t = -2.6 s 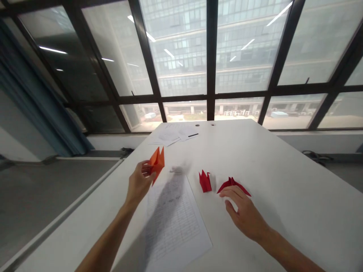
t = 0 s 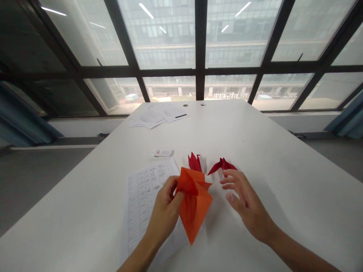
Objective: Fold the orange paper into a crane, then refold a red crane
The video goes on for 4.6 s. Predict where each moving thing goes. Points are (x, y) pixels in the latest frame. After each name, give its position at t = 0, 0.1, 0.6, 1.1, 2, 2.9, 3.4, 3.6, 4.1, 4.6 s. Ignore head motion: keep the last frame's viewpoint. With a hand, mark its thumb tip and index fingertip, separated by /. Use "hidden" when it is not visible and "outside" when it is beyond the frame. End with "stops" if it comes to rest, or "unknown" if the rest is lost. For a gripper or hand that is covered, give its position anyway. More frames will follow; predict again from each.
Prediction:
orange origami paper: (194, 201) (197, 207) (191, 207) (192, 212) (201, 210) (214, 187) (214, 178) (212, 181) (209, 192) (200, 192)
printed white sheet: (147, 202) (147, 202) (147, 202) (147, 202) (147, 202) (141, 199) (118, 176) (109, 167) stops
left hand: (185, 190)/(189, 187) (189, 193)/(192, 192) (186, 185)/(187, 193) (183, 190)/(186, 195) (195, 193)/(199, 192) (163, 199)/(161, 186) unknown
right hand: (226, 194)/(222, 177) (222, 210)/(215, 186) (217, 224)/(207, 218) (214, 216)/(205, 209) (223, 215)/(206, 195) (227, 203)/(211, 188) (230, 198)/(214, 180) (228, 200)/(210, 182) (223, 209)/(207, 196) (225, 210)/(210, 206)

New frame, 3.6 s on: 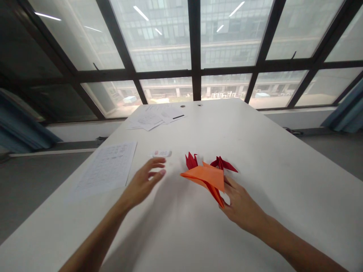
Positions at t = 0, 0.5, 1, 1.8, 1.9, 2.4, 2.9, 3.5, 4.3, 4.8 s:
orange origami paper: (208, 179) (205, 190) (197, 190) (196, 196) (196, 199) (200, 206) (197, 206) (196, 204) (201, 205) (199, 194)
small red paper crane: (191, 161) (191, 161) (191, 161) (191, 161) (191, 161) (191, 161) (191, 161) (192, 149) stops
left hand: (162, 169)/(162, 161) (195, 189)/(194, 172) (182, 185)/(183, 188) (177, 185)/(176, 168) (178, 185)/(178, 174) (192, 211)/(196, 186) (194, 212)/(193, 181) (195, 164)/(200, 159) (172, 212)/(190, 204) (176, 219)/(189, 205)
right hand: (223, 197)/(206, 180) (219, 205)/(203, 193) (221, 206)/(206, 203) (216, 206)/(216, 211) (213, 209)/(217, 216) (229, 205)/(214, 211) (212, 214)/(200, 194) (213, 214)/(199, 195) (232, 203)/(215, 199) (227, 202)/(216, 197)

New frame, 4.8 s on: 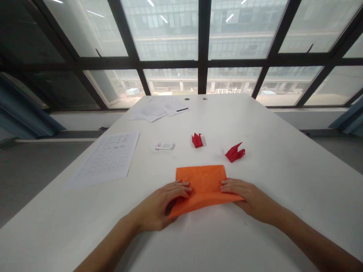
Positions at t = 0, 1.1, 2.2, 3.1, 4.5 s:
orange origami paper: (203, 189) (201, 179) (200, 179) (202, 182) (209, 189)
left hand: (178, 213)/(192, 200) (182, 186)/(188, 177) (191, 195)/(199, 184) (192, 199)/(201, 192) (203, 218)/(208, 196)
right hand: (231, 199)/(221, 193) (223, 185)/(213, 174) (223, 186)/(212, 175) (225, 184)/(218, 174) (233, 186)/(225, 188)

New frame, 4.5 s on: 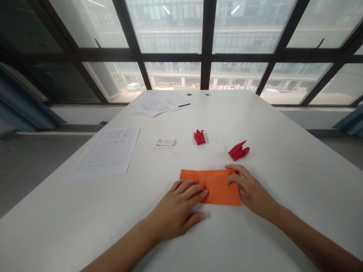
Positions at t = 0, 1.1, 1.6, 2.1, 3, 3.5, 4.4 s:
orange origami paper: (211, 187) (202, 190) (202, 189) (204, 191) (204, 193) (206, 190) (206, 189)
left hand: (205, 217)/(210, 194) (194, 202)/(201, 181) (195, 206)/(201, 182) (197, 200)/(203, 196) (197, 202)/(202, 178) (190, 191)/(192, 190) (189, 203)/(205, 195)
right hand: (237, 185)/(228, 187) (215, 214)/(204, 193) (216, 210)/(206, 190) (217, 201)/(208, 195) (213, 207)/(207, 193) (218, 201)/(212, 200) (242, 196)/(221, 193)

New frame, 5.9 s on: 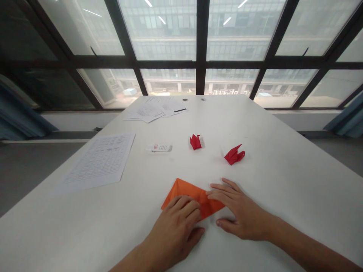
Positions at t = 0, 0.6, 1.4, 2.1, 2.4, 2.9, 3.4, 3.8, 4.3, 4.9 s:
orange origami paper: (196, 199) (197, 185) (203, 200) (203, 204) (203, 208) (201, 197) (202, 200) (201, 194) (201, 194) (199, 198)
left hand: (202, 228)/(203, 224) (181, 197)/(193, 191) (187, 209)/(194, 202) (188, 215)/(199, 204) (196, 226)/(198, 213) (198, 223)/(198, 221) (202, 233)/(212, 215) (209, 260)/(210, 205) (203, 250)/(211, 215) (191, 209)/(195, 196)
right hand: (220, 222)/(206, 200) (224, 199)/(224, 172) (233, 194)/(223, 188) outside/(208, 222) (218, 253)/(207, 223) (218, 206)/(215, 207) (217, 201)/(212, 201) (212, 217)/(204, 203) (214, 222)/(203, 205) (215, 219)/(204, 207)

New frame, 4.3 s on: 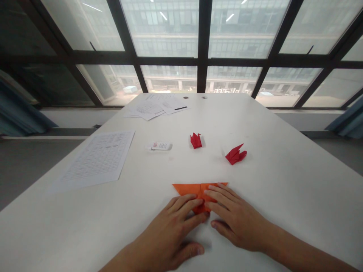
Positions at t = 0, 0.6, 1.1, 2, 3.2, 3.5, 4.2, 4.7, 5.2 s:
orange origami paper: (201, 194) (199, 198) (204, 201) (199, 195) (205, 181) (202, 184) (208, 200) (211, 192) (206, 197)
left hand: (202, 253)/(211, 217) (190, 209)/(195, 197) (190, 207)/(187, 179) (194, 207)/(186, 175) (199, 186)/(191, 180) (210, 196)/(207, 193) (208, 197)/(211, 201) (205, 191)/(199, 176) (193, 191)/(193, 170)
right hand: (214, 223)/(203, 205) (216, 221)/(204, 208) (220, 205)/(221, 205) (217, 205)/(220, 207) (212, 187)/(210, 186) (211, 206)/(205, 199) (212, 201)/(210, 177) (217, 187)/(209, 178) (217, 185)/(211, 177)

